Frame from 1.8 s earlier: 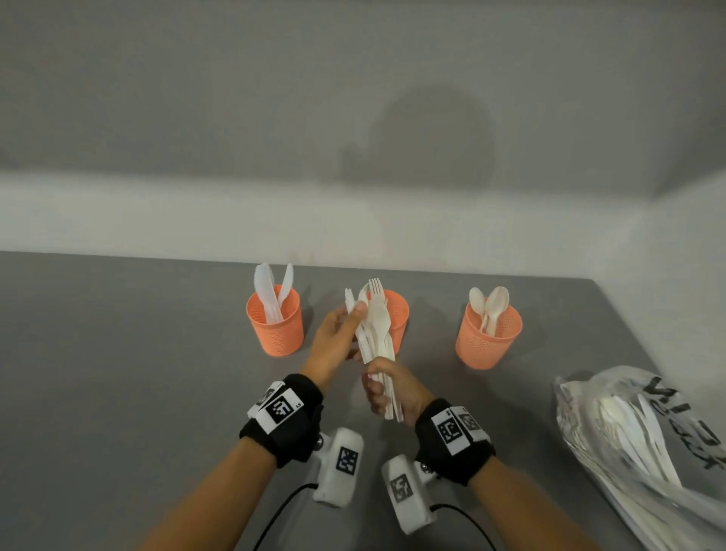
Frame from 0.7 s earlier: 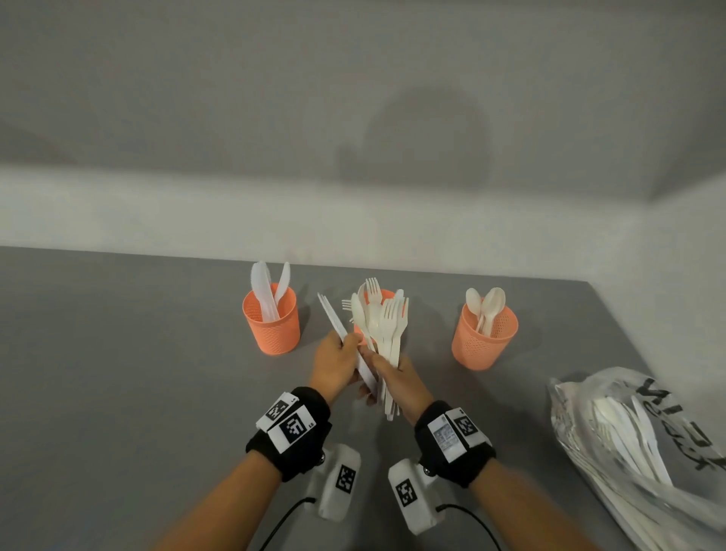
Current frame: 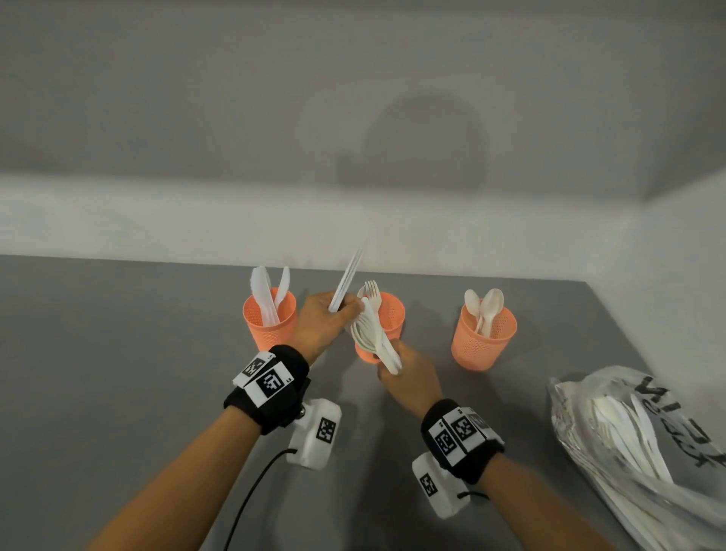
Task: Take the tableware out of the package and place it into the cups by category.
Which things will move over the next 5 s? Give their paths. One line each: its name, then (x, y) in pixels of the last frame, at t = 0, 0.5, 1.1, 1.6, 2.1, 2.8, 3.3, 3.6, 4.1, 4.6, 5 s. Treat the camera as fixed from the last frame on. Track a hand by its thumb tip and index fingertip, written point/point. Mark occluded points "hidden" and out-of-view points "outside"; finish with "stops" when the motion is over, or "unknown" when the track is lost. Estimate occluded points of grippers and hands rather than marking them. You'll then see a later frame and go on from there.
bunch of white plastic cutlery: (379, 344) (379, 346) (393, 358) (396, 348) (398, 345) (425, 348) (424, 343) (423, 342) (445, 358) (484, 356) (482, 356)
few white plastic knives: (337, 301) (337, 303) (240, 277) (266, 290) (268, 297) stops
few white plastic forks: hidden hidden hidden hidden hidden (392, 335) (391, 367) (392, 369) (384, 352) (380, 280) (378, 292)
left hand: (359, 301)/(361, 307) (371, 303)/(360, 308) (249, 248)/(254, 263) (281, 274)/(277, 285) (345, 298)/(342, 306) (389, 322)/(398, 330) (419, 334)/(418, 349) (420, 338)/(420, 342) (392, 311)/(396, 325) (378, 273)/(389, 259) (397, 306)/(392, 299)
right hand: (378, 361)/(376, 351) (377, 367)/(375, 353) (375, 355)/(376, 364) (390, 329)/(378, 355) (381, 336)/(380, 349) (416, 343)/(407, 348) (431, 337)/(412, 351) (421, 345)/(416, 360) (443, 353)/(434, 369) (479, 358)/(470, 364) (478, 352)/(471, 362)

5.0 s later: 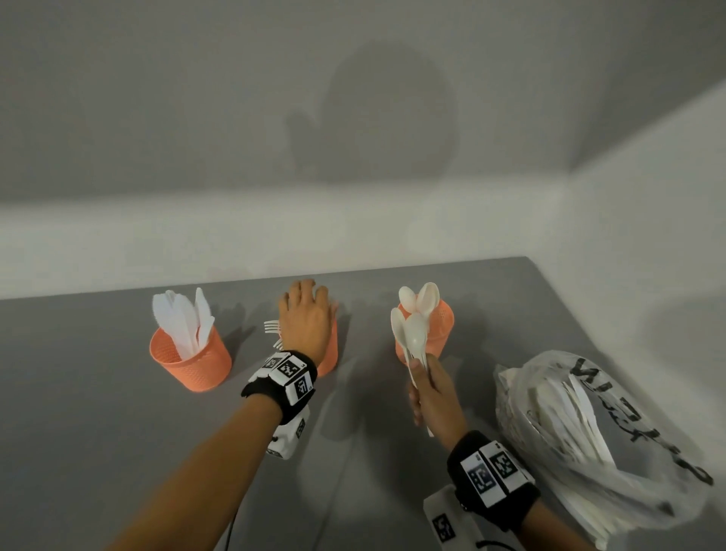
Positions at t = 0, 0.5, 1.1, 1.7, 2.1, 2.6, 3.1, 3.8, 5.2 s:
clear plastic bag with black lettering: (599, 441) (599, 441) (599, 441) (568, 439) (570, 437) (565, 438) (570, 443) (558, 443) (575, 450)
bunch of white plastic cutlery: (417, 361) (398, 356) (413, 375) (423, 281) (430, 302) (437, 312) (427, 312) stops
bunch of white plastic cutlery: hidden hidden hidden (563, 406) (555, 413) (556, 411) (547, 403) (530, 406) (535, 341)
left hand: (328, 316)/(322, 308) (376, 331)/(389, 343) (409, 354)/(402, 349) (423, 248)/(412, 238) (440, 281)/(437, 268) (459, 314)/(453, 290) (526, 401)/(541, 371) (511, 407)/(519, 366) (448, 353)/(469, 364)
right hand: (411, 359)/(404, 370) (401, 374)/(392, 354) (430, 394)/(424, 382) (556, 435)/(578, 408) (542, 450)/(574, 414) (551, 454)/(586, 408) (534, 423)/(554, 397) (523, 429)/(537, 406) (503, 328)/(510, 333)

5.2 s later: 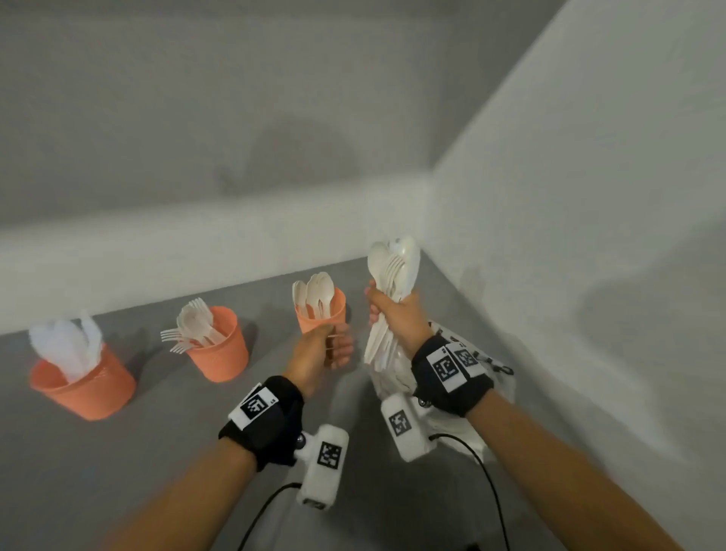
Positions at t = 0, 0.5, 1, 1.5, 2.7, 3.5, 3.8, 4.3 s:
bunch of white plastic cutlery: (389, 295) (265, 331) (205, 352) (202, 371) (217, 383) (210, 388) (215, 385) (216, 382)
few white plastic knives: hidden hidden hidden hidden (115, 359) (53, 340) outside (31, 340)
left hand: (331, 324)/(349, 329) (258, 370)/(277, 367) (245, 347)/(238, 346) (220, 345)/(237, 359) (172, 325)/(180, 329) (63, 303)/(81, 310) outside (56, 323)/(54, 331)
right hand: (366, 290)/(367, 292) (243, 343)/(241, 337) (222, 376)/(228, 366) (180, 394)/(172, 408) (191, 393)/(183, 388) (194, 406)/(189, 404) (192, 394)/(193, 395) (193, 385)/(198, 393)

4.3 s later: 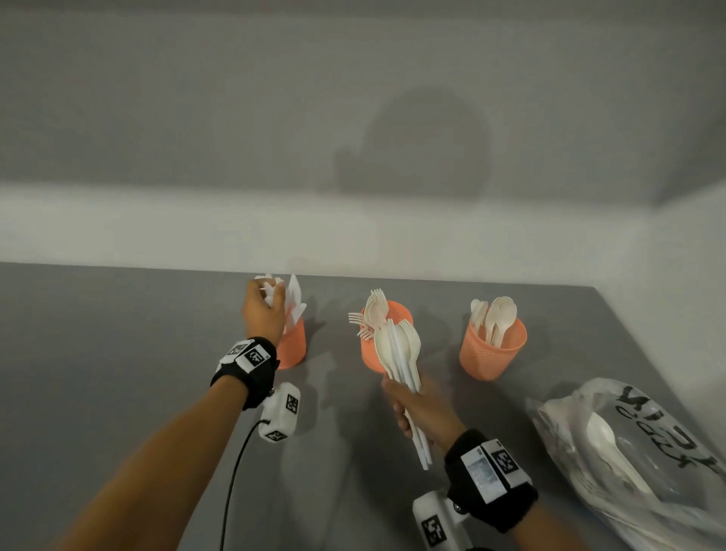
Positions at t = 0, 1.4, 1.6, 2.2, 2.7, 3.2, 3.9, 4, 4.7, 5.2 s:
bunch of white plastic cutlery: (406, 384) (400, 362) (400, 382) (412, 374) (404, 372) (416, 368) (406, 369) (399, 370) (424, 385) (427, 398)
few white plastic knives: hidden hidden hidden (372, 366) (250, 275) (264, 298) stops
few white plastic forks: hidden hidden hidden hidden hidden hidden hidden hidden (346, 340) (404, 374)
left hand: (279, 282)/(273, 287) (397, 350)/(386, 351) (384, 353)/(382, 363) (359, 334)/(368, 330) (243, 263)/(239, 261) (262, 314)/(248, 296) (338, 302)/(341, 292) (373, 325)/(381, 338) (363, 317)/(367, 308) (441, 355)/(432, 355)
right hand: (384, 378)/(389, 388) (378, 382)/(375, 364) (377, 383)/(376, 382) (400, 370)/(391, 369) (381, 365)/(386, 381) (391, 366)/(399, 377) (383, 364)/(375, 366) (377, 367)/(364, 363) (397, 381)/(393, 391) (397, 398)/(398, 415)

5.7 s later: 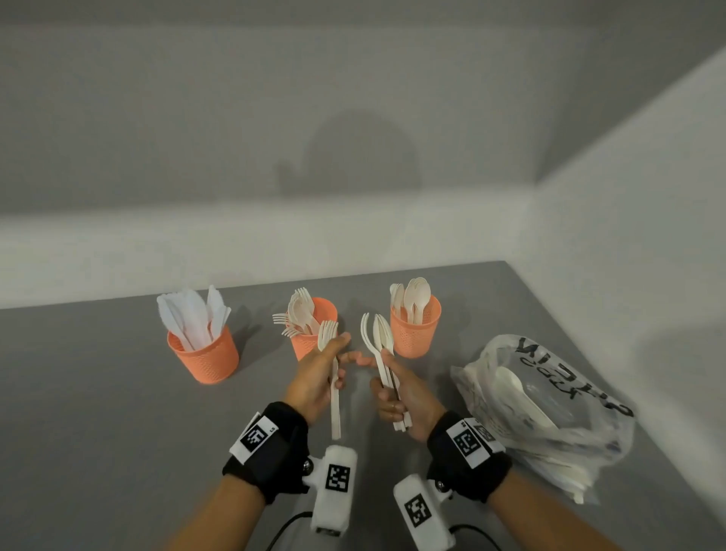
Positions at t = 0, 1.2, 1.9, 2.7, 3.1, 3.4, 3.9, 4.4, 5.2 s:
clear plastic bag with black lettering: (544, 409) (544, 409) (544, 409) (544, 409) (515, 409) (525, 410) (522, 410) (523, 412) (538, 414)
bunch of white plastic cutlery: (387, 367) (430, 351) (427, 352) (427, 382) (414, 271) (416, 285) (425, 294) (414, 300) (414, 300)
few white plastic forks: (332, 377) (300, 259) (297, 303) (306, 310) stops
left hand: (349, 332)/(349, 338) (314, 236)/(309, 233) (342, 290)/(340, 290) (415, 343)/(424, 325) (393, 242)/(403, 237) (402, 252)/(413, 244) (423, 304)/(417, 280) (467, 306)/(458, 282) (492, 393)/(495, 364)
right hand: (384, 347)/(356, 360) (421, 335)/(403, 348) (420, 330)/(390, 344) (412, 354)/(381, 390) (511, 348)/(498, 342) (533, 391)/(530, 385) (506, 428)/(522, 383) (508, 435)/(513, 398) (519, 413)/(517, 382)

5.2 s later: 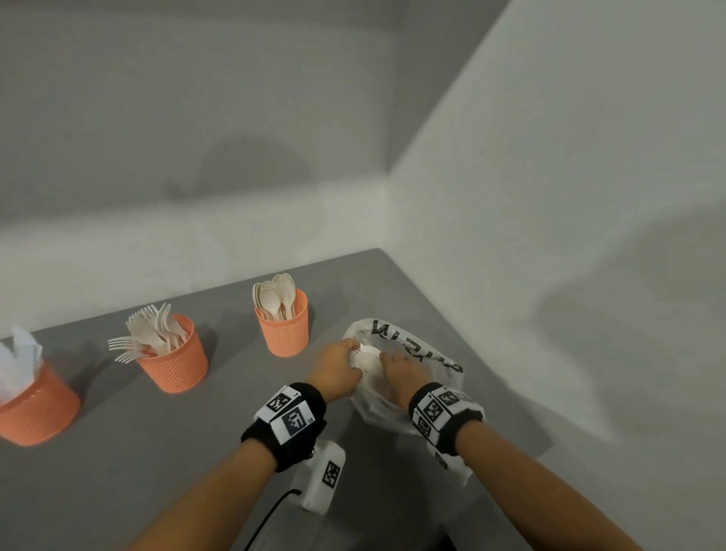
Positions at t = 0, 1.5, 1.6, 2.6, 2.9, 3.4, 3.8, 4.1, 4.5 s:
clear plastic bag with black lettering: (403, 381) (388, 374) stops
bunch of white plastic cutlery: (369, 364) (356, 299) (333, 304) (208, 367) (195, 368) (163, 367) (142, 381) (140, 386) (136, 394)
few white plastic knives: hidden hidden hidden hidden hidden hidden (94, 392) (84, 403) (45, 428)
left hand: (355, 371)/(359, 344) (297, 334)/(316, 341) (282, 342)/(314, 355) (232, 341)/(233, 341) (215, 330)/(214, 337) (111, 328)/(133, 337) (73, 357)/(80, 373) (50, 368)/(87, 377) (85, 371)/(90, 386)
right hand: (388, 384)/(385, 356) (334, 289)/(336, 292) (311, 294)/(314, 294) (196, 390)/(191, 365) (168, 394)/(169, 403) (136, 371)/(127, 383) (101, 399)/(91, 399) (103, 404)/(89, 412) (104, 400)/(97, 417)

